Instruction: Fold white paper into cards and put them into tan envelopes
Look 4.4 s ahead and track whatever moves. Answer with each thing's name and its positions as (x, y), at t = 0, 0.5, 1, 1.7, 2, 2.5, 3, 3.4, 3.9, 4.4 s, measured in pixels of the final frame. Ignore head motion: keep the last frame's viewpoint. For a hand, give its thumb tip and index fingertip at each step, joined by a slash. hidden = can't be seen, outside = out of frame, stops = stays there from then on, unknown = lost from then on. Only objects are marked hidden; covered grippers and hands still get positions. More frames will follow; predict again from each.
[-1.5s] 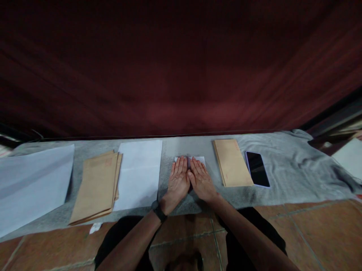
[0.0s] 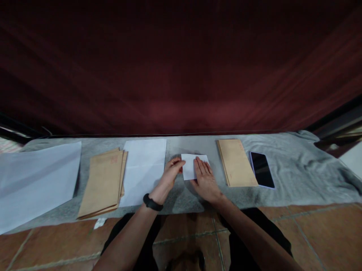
folded white paper card: (196, 167) (202, 161) (193, 166) stops
left hand: (186, 162)/(185, 163) (191, 167)/(184, 154) (180, 163)/(177, 147) (180, 165)/(184, 154) (191, 173)/(196, 165) (208, 194)/(201, 174) (203, 193)/(192, 172) (201, 193)/(188, 172) (187, 189)/(189, 171) (189, 187)/(183, 171)
right hand: (190, 178)/(195, 160) (210, 160)/(202, 156) (207, 169)/(207, 164) (207, 170)/(208, 161) (207, 170)/(208, 161) (207, 170)/(208, 162) (208, 170)/(207, 162) (208, 170)/(208, 163) (189, 191)/(190, 175) (198, 188)/(205, 171)

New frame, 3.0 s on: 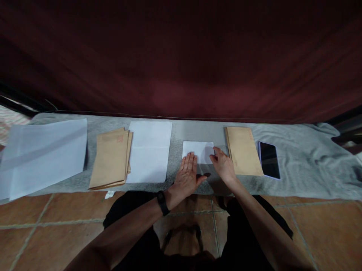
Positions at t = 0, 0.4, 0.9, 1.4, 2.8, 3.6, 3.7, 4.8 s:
left hand: (206, 177)/(197, 157) (204, 177)/(193, 156) (190, 172)/(194, 156) (192, 171)/(188, 155) (193, 160)/(191, 146) (198, 158)/(202, 145) (196, 156)/(198, 144) (193, 154)/(190, 142)
right hand: (213, 156)/(213, 149) (213, 156)/(213, 149) (193, 174)/(194, 159) (201, 172)/(209, 157) (202, 162)/(208, 149) (196, 154)/(198, 144) (197, 155)/(200, 145) (199, 176)/(205, 160)

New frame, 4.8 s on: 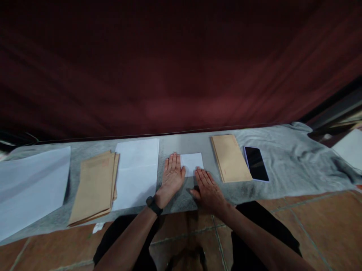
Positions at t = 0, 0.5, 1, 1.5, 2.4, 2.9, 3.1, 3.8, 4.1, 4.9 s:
left hand: (183, 168)/(179, 156) (202, 177)/(205, 168) (199, 163)/(201, 154) (198, 187)/(200, 172) (201, 178)/(200, 164) (189, 169)/(185, 157) (184, 169)/(180, 158) (187, 173)/(189, 160) (186, 173)/(185, 159) (178, 170)/(175, 157)
right hand: (191, 191)/(195, 172) (191, 195)/(195, 180) (194, 191)/(194, 177) (203, 177)/(199, 170) (200, 184)/(200, 170) (201, 178)/(201, 168) (195, 172)/(195, 162) (190, 170)/(190, 158) (189, 172)/(192, 159) (201, 168)/(203, 157)

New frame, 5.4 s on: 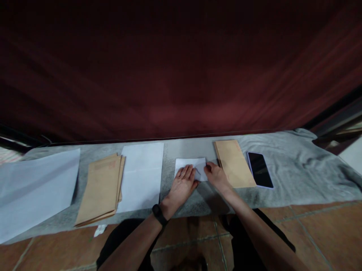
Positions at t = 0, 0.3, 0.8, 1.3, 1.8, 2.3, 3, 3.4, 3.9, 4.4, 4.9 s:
folded white paper card: (191, 169) (190, 168) (184, 160) (190, 168) (191, 171) stops
left hand: (196, 182)/(195, 171) (199, 181)/(197, 168) (178, 161)/(178, 158) (177, 170)/(173, 159) (177, 174)/(176, 163) (185, 175)/(185, 166) (196, 183)/(189, 167) (193, 182)/(183, 166) (187, 179)/(184, 166) (183, 176)/(180, 164) (131, 172)/(112, 167)
right hand: (206, 168)/(205, 166) (203, 166)/(201, 169) (197, 168)/(195, 164) (204, 169)/(202, 164) (205, 170)/(204, 162) (206, 170)/(205, 162) (205, 170)/(205, 163) (206, 170)/(205, 162) (191, 176)/(189, 166) (191, 177)/(194, 164) (192, 177)/(197, 163)

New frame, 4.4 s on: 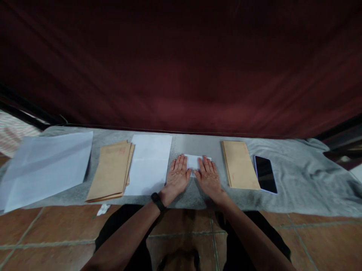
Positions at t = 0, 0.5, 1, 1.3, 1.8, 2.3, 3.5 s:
tan envelope: (110, 172) (110, 172) (103, 171) (80, 164) (178, 153) (181, 156) (185, 168)
left hand: (188, 170)/(186, 158) (139, 159)/(122, 152) (107, 182)/(80, 179) (84, 176)/(76, 174) (187, 167)/(180, 167) (185, 170)/(179, 168) (189, 180)/(197, 157)
right hand: (196, 172)/(200, 159) (197, 172)/(203, 159) (196, 171)/(203, 159) (197, 170)/(202, 160) (200, 162)/(194, 160) (198, 165)/(195, 164) (202, 171)/(199, 167)

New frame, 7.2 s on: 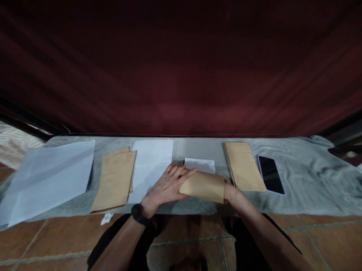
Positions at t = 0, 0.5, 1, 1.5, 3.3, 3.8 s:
tan envelope: (197, 185) (194, 184) (190, 181) (162, 168) (183, 182) (166, 172)
left hand: (187, 196)/(195, 171) (184, 193)/(193, 170) (182, 191)/(190, 168) (160, 180)/(159, 156) (183, 195)/(191, 170) (167, 184)/(169, 159)

